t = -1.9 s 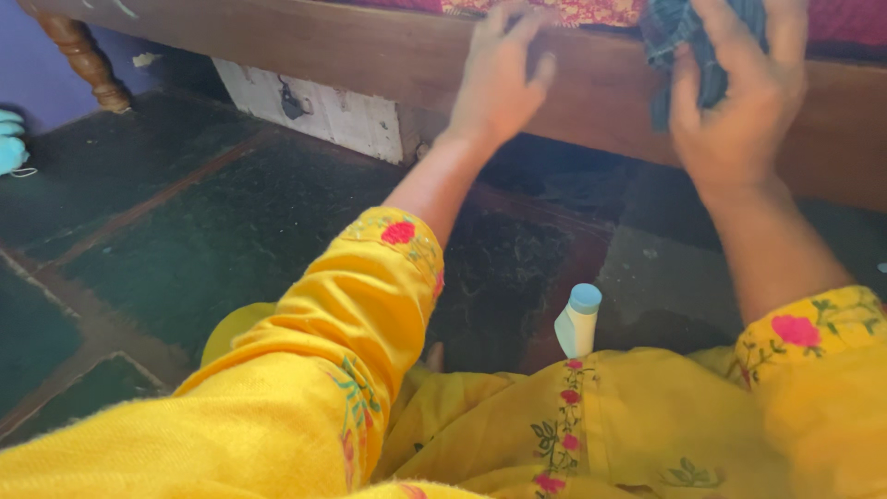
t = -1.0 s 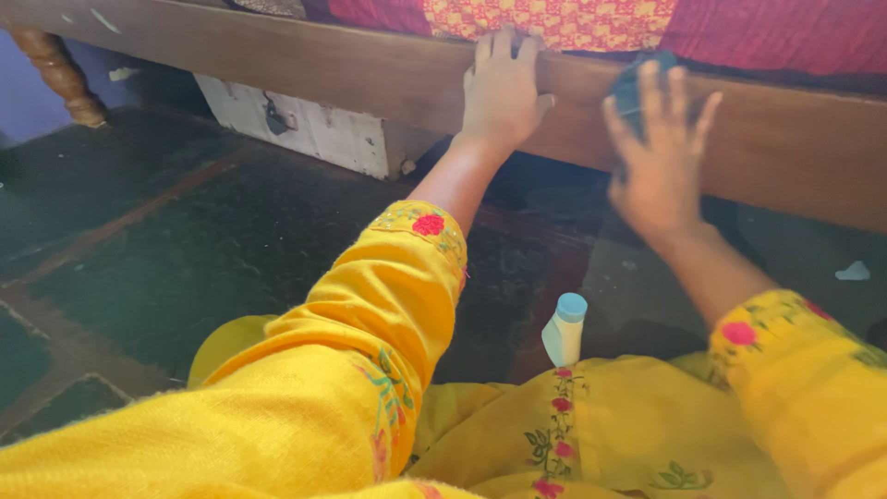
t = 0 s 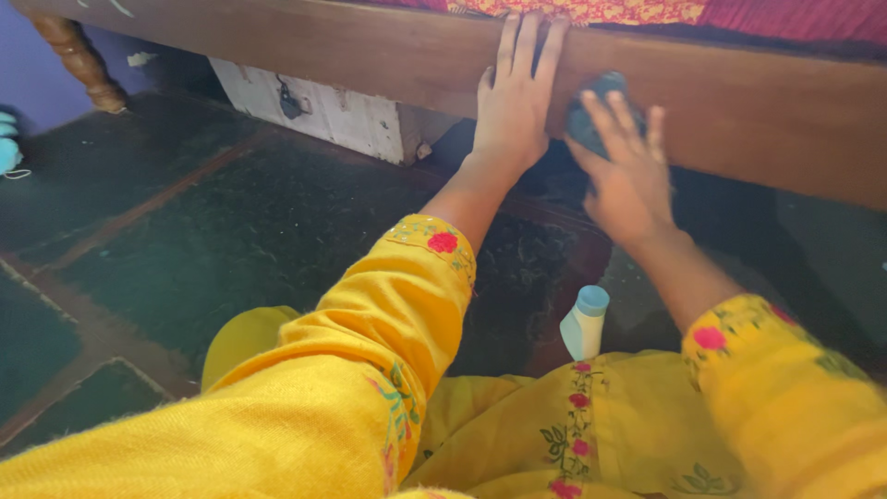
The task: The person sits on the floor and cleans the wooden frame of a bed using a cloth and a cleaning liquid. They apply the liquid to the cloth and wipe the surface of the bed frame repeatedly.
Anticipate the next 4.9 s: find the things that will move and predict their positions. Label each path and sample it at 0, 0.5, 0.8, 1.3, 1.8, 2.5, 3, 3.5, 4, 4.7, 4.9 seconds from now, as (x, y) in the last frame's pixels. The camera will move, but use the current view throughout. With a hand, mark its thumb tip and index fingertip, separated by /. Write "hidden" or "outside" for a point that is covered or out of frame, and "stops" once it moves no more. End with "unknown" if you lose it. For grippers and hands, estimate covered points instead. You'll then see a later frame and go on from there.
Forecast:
dark green checked cloth: (596, 118) (697, 52) (588, 93) (655, 71) (681, 61) (698, 57) (722, 58) (642, 64) (762, 79) (717, 74) (699, 63)
left hand: (538, 121)/(557, 18) (538, 121)/(557, 16) (535, 156)/(559, 51) (516, 139)/(520, 38) (548, 134)/(575, 26) (549, 127)/(576, 26) (552, 108)/(566, 3) (571, 96)/(559, 15) (579, 109)/(574, 15) (571, 104)/(572, 20) (570, 104)/(571, 19)
right hand: (601, 188)/(567, 139) (658, 140)/(654, 73) (579, 170)/(551, 130) (629, 149)/(612, 91) (673, 114)/(670, 47) (698, 103)/(700, 53) (709, 113)/(711, 60) (635, 118)/(620, 63) (700, 151)/(731, 62) (702, 133)/(691, 77) (694, 108)/(676, 54)

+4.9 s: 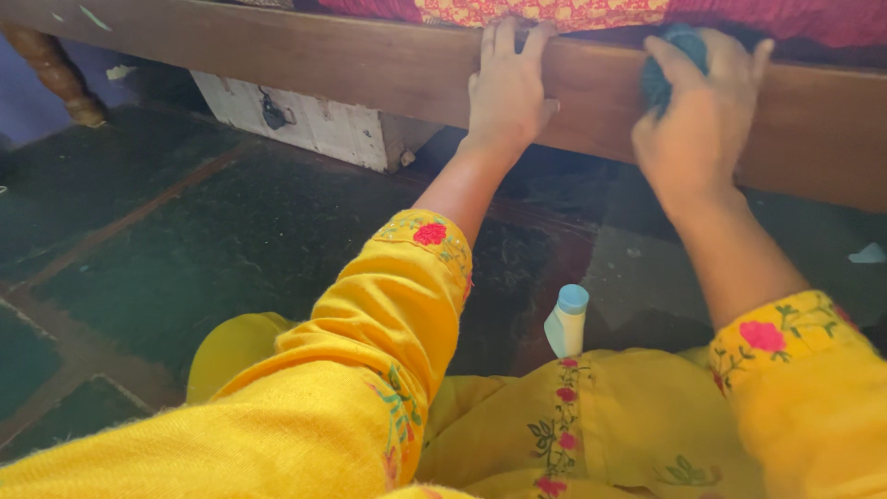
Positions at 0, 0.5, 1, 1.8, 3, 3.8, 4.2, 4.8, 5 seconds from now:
dark green checked cloth: (672, 67) (701, 77) (625, 62) (741, 90) (556, 68) (651, 79) (558, 76) (615, 77) (614, 72)
left hand: (552, 108)/(550, 26) (556, 106)/(553, 26) (555, 106)/(554, 24) (557, 102)/(553, 26) (547, 89)/(550, 16) (552, 101)/(555, 26) stops
right hand: (670, 109)/(651, 58) (693, 137)/(685, 74) (617, 111)/(617, 50) (750, 145)/(763, 80) (537, 93)/(558, 31) (658, 121)/(664, 65) (553, 100)/(563, 48) (638, 91)/(617, 74) (625, 73)/(610, 64)

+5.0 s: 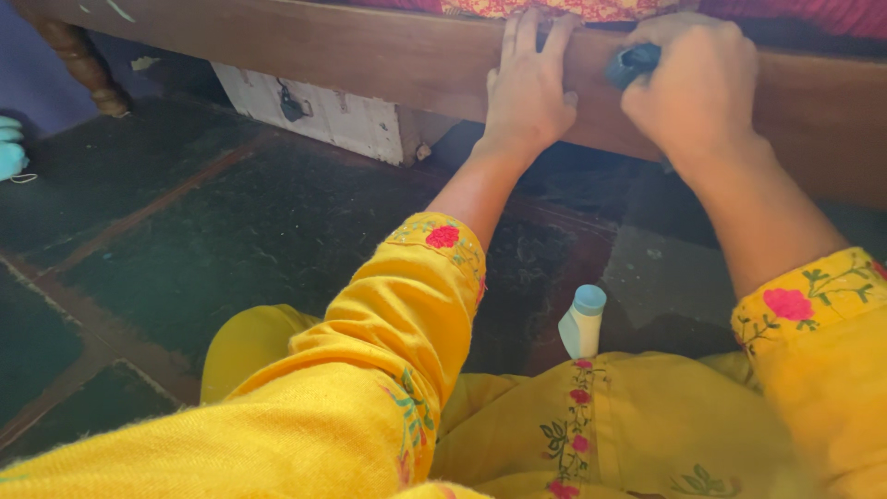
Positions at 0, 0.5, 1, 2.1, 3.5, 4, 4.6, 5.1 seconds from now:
dark green checked cloth: (635, 64) (594, 58) (613, 73) (633, 122) (691, 62) (605, 150) (715, 44) (771, 84)
right hand: (647, 65)/(631, 55) (620, 74)/(600, 47) (646, 100)/(629, 52) (650, 166)/(620, 112) (723, 99)/(698, 50) (613, 184)/(575, 159) (702, 112)/(692, 41) (782, 142)/(752, 96)

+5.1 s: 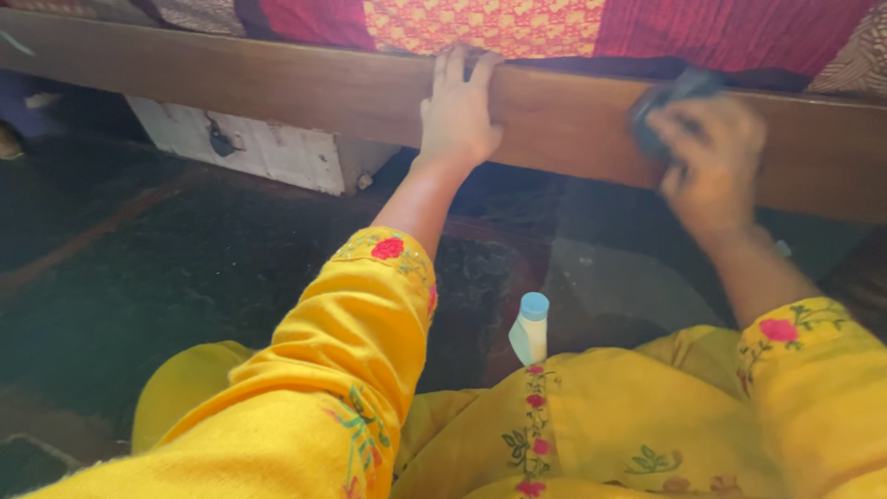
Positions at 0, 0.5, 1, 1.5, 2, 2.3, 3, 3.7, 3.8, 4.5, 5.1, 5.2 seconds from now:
dark green checked cloth: (668, 114) (621, 88) outside (848, 128) outside outside (596, 120) (482, 86) (481, 88) (478, 73) (482, 89) (489, 76)
left hand: (495, 130)/(495, 54) (610, 123)/(604, 53) (609, 127)/(607, 63) (594, 121)/(607, 62) (597, 124)/(608, 58) (598, 126)/(610, 59) (519, 214)/(509, 130) (475, 106)/(483, 30) (477, 104)/(483, 33) (480, 139)/(461, 86) (490, 125)/(458, 58) (496, 100)/(467, 35)
right hand: (682, 161)/(654, 124) (638, 114)/(628, 68) (845, 177)/outside (813, 198)/(860, 125) outside (844, 218)/outside (559, 173)/(579, 96) (485, 97)/(474, 63) (482, 94)/(474, 66) (468, 151)/(461, 105) (479, 115)/(477, 91) (480, 94)/(481, 69)

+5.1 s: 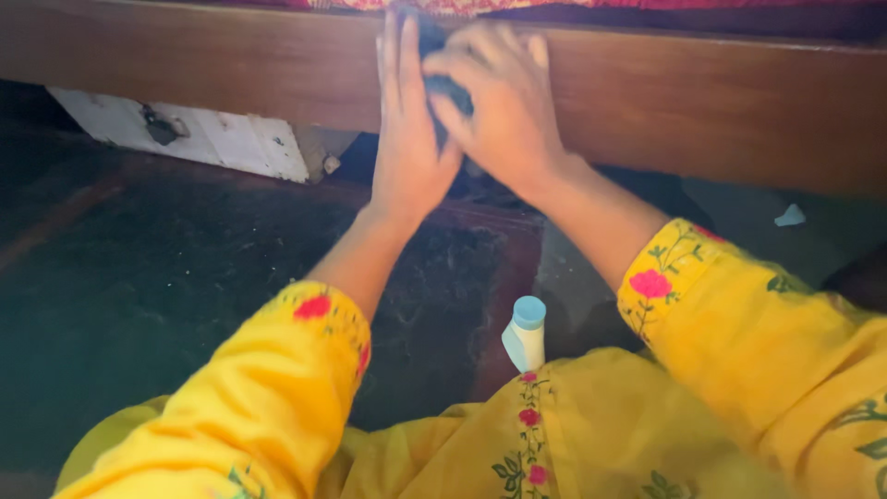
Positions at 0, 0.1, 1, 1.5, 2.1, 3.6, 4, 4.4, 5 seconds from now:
dark green checked cloth: (441, 69) (448, 53) (361, 91) (384, 58) (249, 86) (357, 239) (367, 265) (373, 264) (363, 261)
cream bottle with blue flip cap: (525, 334) (525, 334) (525, 334) (525, 334) (525, 334) (428, 256) (407, 224) (408, 219) (387, 229)
left hand: (455, 113)/(407, 32) (460, 81)/(415, 2) (359, 99)/(314, 89) (450, 91)/(383, 31) (299, 96)/(242, 75) (334, 205)/(367, 203) (334, 225)/(356, 222) (340, 227)/(358, 218) (317, 240)/(362, 211)
right hand: (440, 103)/(434, 73) (438, 77)/(435, 45) (505, 48)/(519, 16) (507, 58)/(522, 24) (502, 68)/(508, 29) (390, 193)/(380, 178) (360, 141)/(351, 138) (360, 130)/(354, 130) (312, 160)/(339, 158)

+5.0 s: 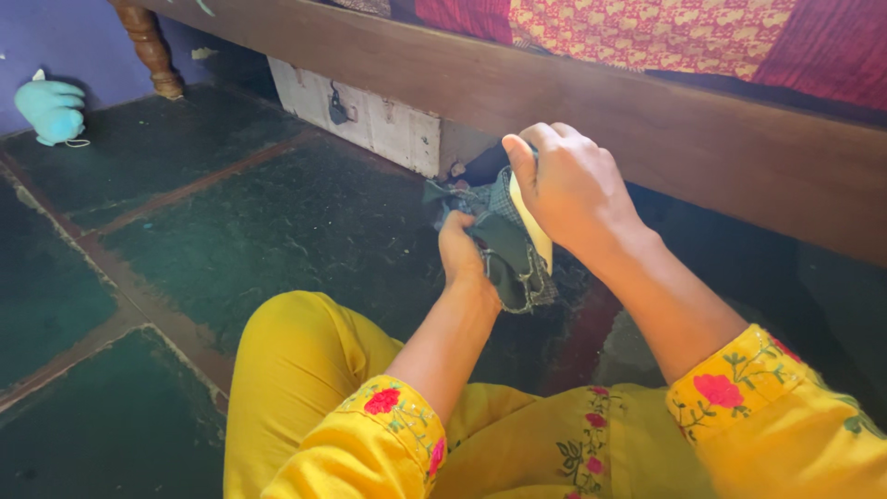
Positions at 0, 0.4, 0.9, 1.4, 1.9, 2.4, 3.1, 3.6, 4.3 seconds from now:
dark green checked cloth: (499, 238) (494, 247) (487, 237) (492, 272) (495, 244) (498, 251) (437, 166) (488, 186) (463, 200)
cream bottle with blue flip cap: (534, 215) (534, 219) (526, 219) (532, 257) (537, 231) (536, 230) (528, 200) (560, 200) (535, 240)
left hand: (469, 210)/(509, 198) (471, 218)/(490, 219) (459, 207)/(473, 211) (469, 240)/(483, 246) (473, 213)/(488, 218) (480, 215)/(518, 208) (455, 172)/(454, 164) (486, 196)/(484, 181) (462, 192)/(483, 190)
right hand: (515, 140)/(527, 145) (509, 170)/(532, 161) (521, 163)/(528, 167) (530, 195)/(535, 205) (539, 172)/(555, 180) (580, 111)/(540, 161) (515, 227)/(521, 156) (540, 212)/(518, 200) (520, 244)/(559, 166)

